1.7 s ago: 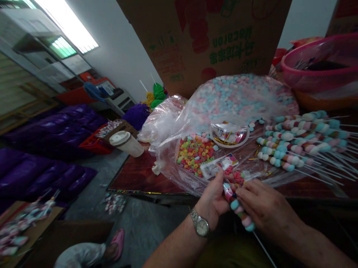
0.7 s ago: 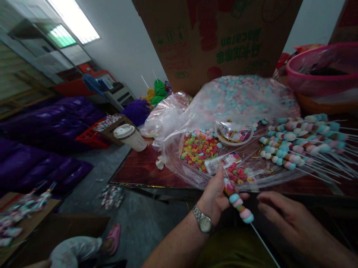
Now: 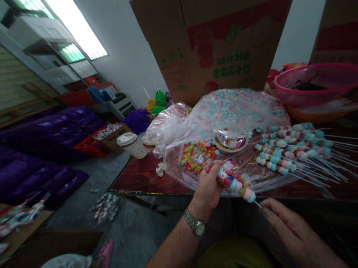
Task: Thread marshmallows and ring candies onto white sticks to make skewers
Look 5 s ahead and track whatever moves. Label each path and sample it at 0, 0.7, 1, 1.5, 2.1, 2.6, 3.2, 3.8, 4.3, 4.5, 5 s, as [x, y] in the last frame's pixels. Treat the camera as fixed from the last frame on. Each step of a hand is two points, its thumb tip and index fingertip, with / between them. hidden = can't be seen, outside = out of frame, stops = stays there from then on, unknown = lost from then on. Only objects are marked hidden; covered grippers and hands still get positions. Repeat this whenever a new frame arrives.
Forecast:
marshmallow and ring candy skewer: [238, 187] [227, 183] [224, 184] [227, 182] [224, 183] [225, 183] [227, 179] [217, 165] [221, 169] [225, 187] [224, 201]
clear printed candy wrapper: [224, 176] [213, 170] [215, 170] [215, 172] [214, 174] [217, 178] [227, 179] [217, 165] [221, 169] [230, 187] [225, 199]
left hand: [220, 160]/[222, 164] [210, 155]/[217, 160] [211, 157]/[221, 163] [214, 155]/[216, 156] [206, 153]/[210, 153] [202, 157]/[211, 162] [226, 163]/[230, 172] [230, 164]/[233, 177] [234, 191]/[231, 179] [225, 192]/[226, 179] [234, 204]/[235, 212]
right hand: [260, 211]/[264, 225] [247, 204]/[245, 209] [240, 206]/[235, 210] [243, 196]/[245, 209] [245, 199]/[247, 212] [254, 202]/[246, 198] [241, 193]/[237, 199] [238, 192]/[229, 187] [245, 183]/[247, 195] [246, 187]/[254, 199] [230, 197]/[232, 208]

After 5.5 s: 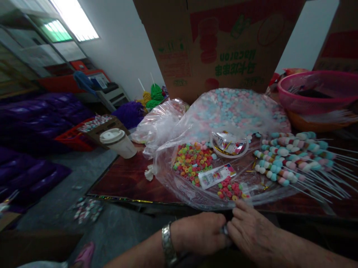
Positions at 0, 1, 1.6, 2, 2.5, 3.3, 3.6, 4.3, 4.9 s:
marshmallow and ring candy skewer: [225, 230] [200, 194] [217, 217] [219, 234] [221, 195] [212, 189] hidden hidden hidden
clear printed candy wrapper: [225, 230] [200, 194] [217, 217] [219, 234] [222, 192] [212, 189] hidden hidden hidden
clear printed candy wrapper: hidden hidden hidden hidden hidden hidden [219, 176] [224, 172] [240, 190]
right hand: [231, 235]/[229, 238] [234, 156]/[233, 160] [221, 194]/[228, 202] [226, 217]/[224, 231] [229, 203]/[226, 209] [222, 208]/[225, 229] unknown

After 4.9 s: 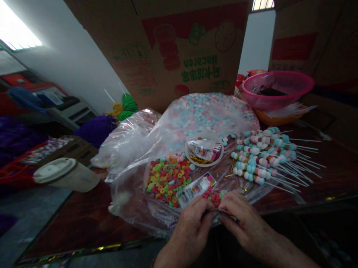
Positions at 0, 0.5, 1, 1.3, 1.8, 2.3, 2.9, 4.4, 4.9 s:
clear printed candy wrapper: [215, 211] [230, 200] [209, 198] [211, 204] [214, 207] [221, 215] [226, 215] [202, 205] [191, 202]
marshmallow and ring candy skewer: hidden hidden hidden [250, 197] [250, 200] [239, 213] [229, 213] [201, 201] [189, 197]
left hand: [211, 212]/[215, 218] [214, 211]/[216, 215] [197, 201]/[202, 199] [199, 205]/[204, 205] [200, 206]/[205, 213] [214, 209]/[217, 208] [241, 244]/[236, 221] [200, 201]/[208, 197] [221, 223]/[226, 227]
right hand: [221, 211]/[225, 221] [248, 179]/[253, 191] unknown

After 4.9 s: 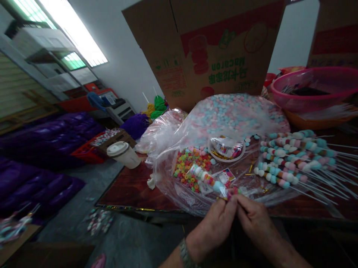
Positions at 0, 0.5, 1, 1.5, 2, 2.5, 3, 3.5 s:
clear printed candy wrapper: [213, 183] [226, 203] [222, 210] [202, 254] [195, 229] [190, 211] [195, 207] [204, 225]
marshmallow and ring candy skewer: [210, 181] [223, 205] [220, 211] [202, 254] [180, 214] [190, 211] [195, 207] [204, 225]
gold twist tie: hidden hidden hidden hidden hidden [217, 151] [217, 156] [207, 194]
left hand: [237, 203]/[242, 210] [226, 214]/[228, 208] [227, 212]/[231, 215] [223, 222]/[220, 225] [209, 227]/[216, 225] [195, 188]/[198, 193] [198, 185]/[201, 189] [209, 199]/[215, 202]
right hand: [234, 201]/[230, 207] [239, 207]/[238, 216] [228, 208]/[227, 213] [228, 224]/[211, 217] unknown

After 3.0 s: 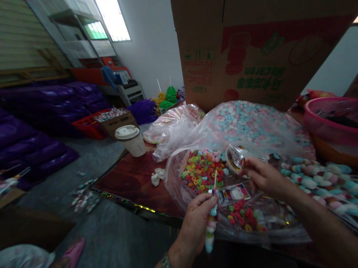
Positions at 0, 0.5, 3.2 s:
clear printed candy wrapper: [211, 223] [221, 249] [158, 260]
marshmallow and ring candy skewer: [211, 223] [221, 249] [157, 264]
gold twist tie: [242, 168] [228, 211] hidden
left hand: [218, 198]/[218, 201] [230, 219]/[235, 223] [163, 228]/[170, 221]
right hand: [241, 173]/[240, 178] [229, 217]/[218, 195] [163, 249]/[171, 246]

